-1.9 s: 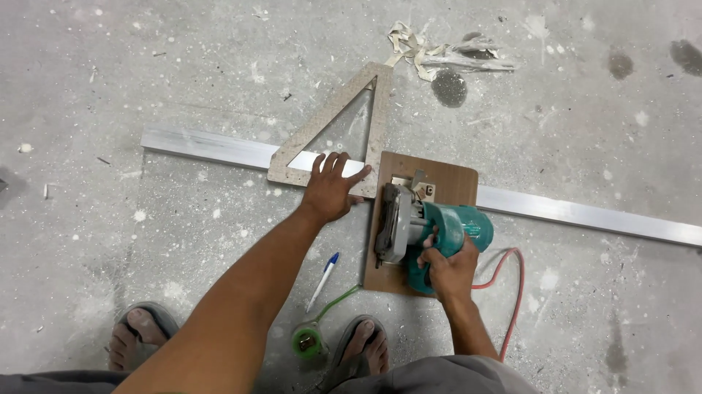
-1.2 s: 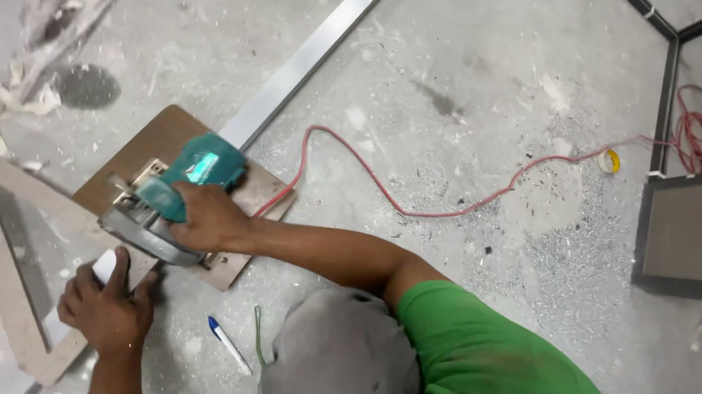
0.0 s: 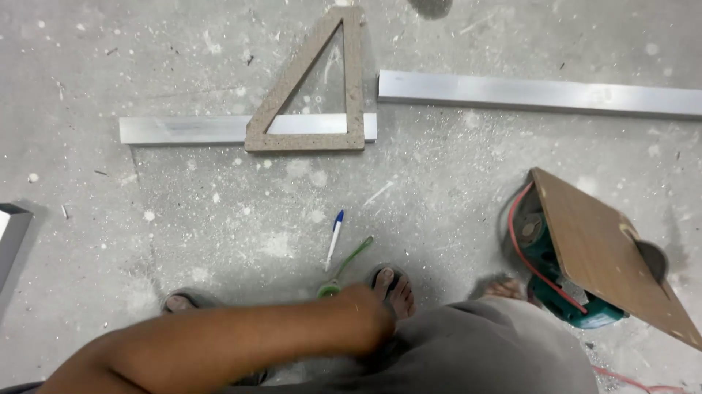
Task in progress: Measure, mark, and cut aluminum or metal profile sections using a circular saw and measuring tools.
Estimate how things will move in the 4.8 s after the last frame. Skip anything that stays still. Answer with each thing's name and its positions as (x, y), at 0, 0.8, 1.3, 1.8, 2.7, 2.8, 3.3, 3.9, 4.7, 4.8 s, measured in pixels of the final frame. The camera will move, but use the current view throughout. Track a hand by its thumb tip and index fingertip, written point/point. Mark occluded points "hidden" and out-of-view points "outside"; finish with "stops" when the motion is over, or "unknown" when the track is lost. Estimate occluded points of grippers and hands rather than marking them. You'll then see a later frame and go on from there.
green tape measure: (329, 290) (345, 308) (387, 231) (428, 214) (419, 222) (418, 224) (419, 230) (414, 245) (383, 299) (384, 297)
white pen with blue cap: (335, 239) (335, 239) (335, 239) (335, 239) (335, 239) (335, 239) (335, 239) (335, 239) (380, 255) (378, 254)
short rectangular aluminum tube: (248, 129) (248, 146) (284, 168) (284, 168) (272, 157) (272, 158) (273, 159) (278, 158) (289, 178) (289, 178)
left hand: (367, 331)/(367, 315) (303, 174)/(297, 128) (372, 220)/(366, 226) (207, 151)/(194, 151) (244, 154)/(247, 161) (244, 155)/(247, 161) (244, 156)/(246, 162) (229, 141)/(245, 159) (388, 263)/(373, 256) (380, 252)/(369, 233)
right hand: (499, 263)/(488, 266) (342, 319)/(336, 286) (375, 239)/(391, 217) (431, 225)/(422, 209) (420, 232)/(411, 218) (419, 234)/(411, 220) (421, 241)/(411, 226) (412, 260)/(407, 227) (368, 276)/(367, 274) (369, 273)/(364, 275)

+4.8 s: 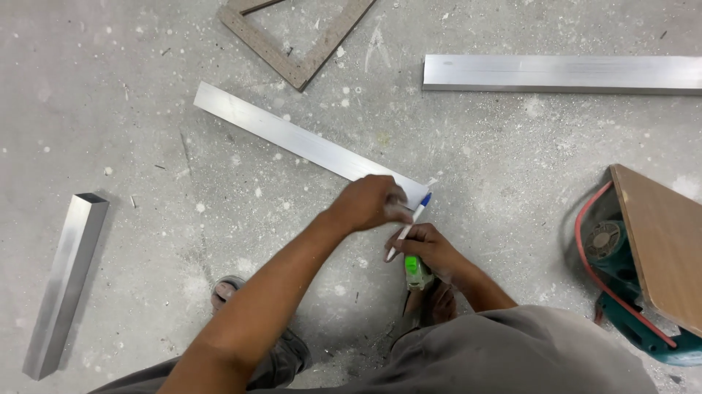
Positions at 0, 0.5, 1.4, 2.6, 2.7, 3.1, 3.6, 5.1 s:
green tape measure: (415, 270) (427, 254) (415, 220) stops
white pen with blue cap: (408, 227) (426, 208) (461, 189) (458, 188) (457, 191) (532, 206) (556, 172) (532, 154)
short rectangular aluminum tube: (311, 147) (321, 143) (356, 172) (354, 169) (354, 169) (356, 174) (422, 202) (361, 156)
left hand: (405, 226)/(396, 205) (364, 183)/(362, 143) (413, 202)/(410, 161) (412, 202)/(409, 161) (412, 202)/(409, 160) (416, 186)/(419, 149) (418, 163)/(421, 178) (387, 170)/(391, 123)
right hand: (395, 246)/(391, 248) (415, 234)/(417, 239) (432, 178)/(438, 181) (427, 179)/(435, 179) (428, 181)/(435, 182) (498, 178)/(503, 176) (520, 131)/(539, 136) (490, 138)/(496, 138)

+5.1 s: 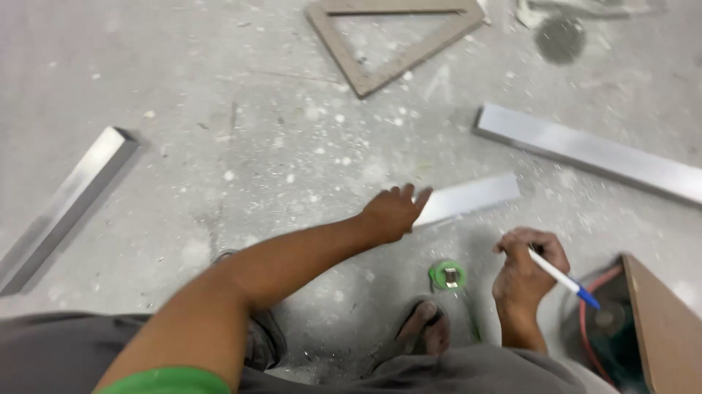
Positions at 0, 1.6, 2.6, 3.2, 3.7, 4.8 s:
white pen with blue cap: (554, 271) hidden (448, 262) (447, 253) (454, 259) (478, 251)
short rectangular aluminum tube: (400, 213) hidden (477, 312) stops
short rectangular aluminum tube: (64, 210) (379, 247) (309, 269) (315, 270) stops
left hand: (408, 231)/(427, 192) (418, 256)/(424, 213) (366, 275)/(360, 239) stops
right hand: (517, 242)/(524, 245) (466, 239)/(470, 235) (422, 242)/(427, 245) (420, 241)/(425, 241) (426, 249)/(429, 251) (444, 241)/(450, 241)

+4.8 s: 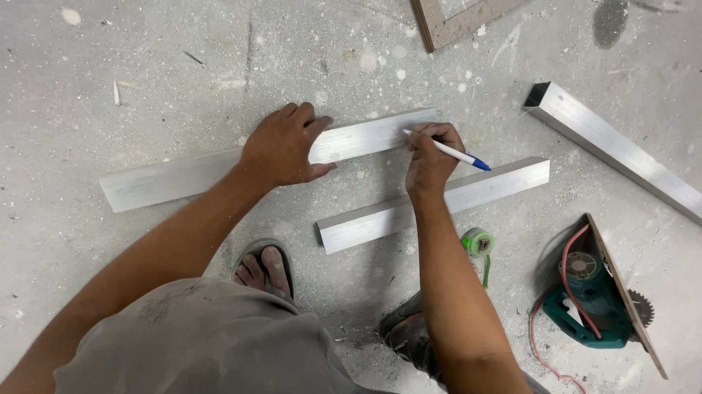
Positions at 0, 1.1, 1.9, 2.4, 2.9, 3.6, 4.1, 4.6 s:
white pen with blue cap: (448, 150) (410, 123) (412, 108) (413, 109) (414, 117) (507, 192) (448, 188) (548, 162)
short rectangular aluminum tube: (434, 205) (434, 205) (434, 205) (434, 205) (434, 205) (440, 213) (439, 204) (400, 126)
short rectangular aluminum tube: (272, 159) (250, 105) (252, 105) (243, 102) (251, 100) (273, 96) (274, 85) (274, 85)
left hand: (330, 170)/(323, 124) (319, 108)/(298, 76) (321, 105)/(302, 76) (313, 103)/(296, 73) (317, 102)/(300, 75) (321, 118)/(314, 66) (364, 248)/(384, 202) (251, 130)/(275, 80)
right hand: (413, 136)/(422, 138) (399, 117)/(400, 106) (401, 102)/(404, 93) (400, 103)/(403, 95) (404, 110)/(406, 104) (487, 195)/(506, 195) (430, 227)/(443, 186) (537, 137)/(530, 159)

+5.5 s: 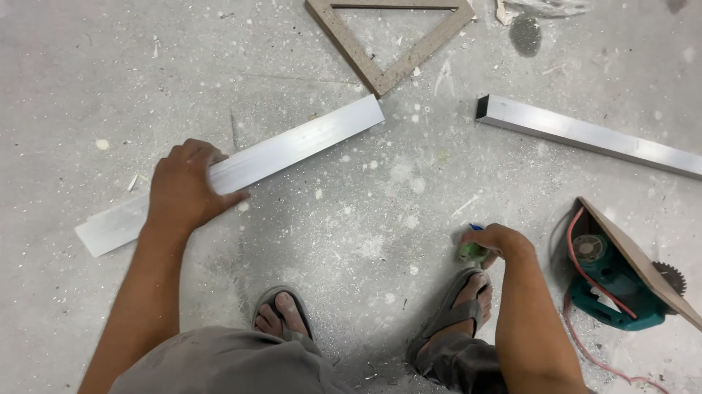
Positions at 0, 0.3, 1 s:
green tape measure: (474, 251) (395, 261) (675, 392)
white pen with blue cap: (476, 229) (392, 230) outside
short rectangular aluminum tube: (241, 170) (237, 171) (240, 214)
short rectangular aluminum tube: (233, 184) (229, 186) (252, 236)
left hand: (248, 196)/(224, 159) (267, 192)/(219, 134) (266, 236)/(239, 191)
right hand: (462, 242)/(478, 248) (389, 266)/(382, 239) outside/(626, 345)

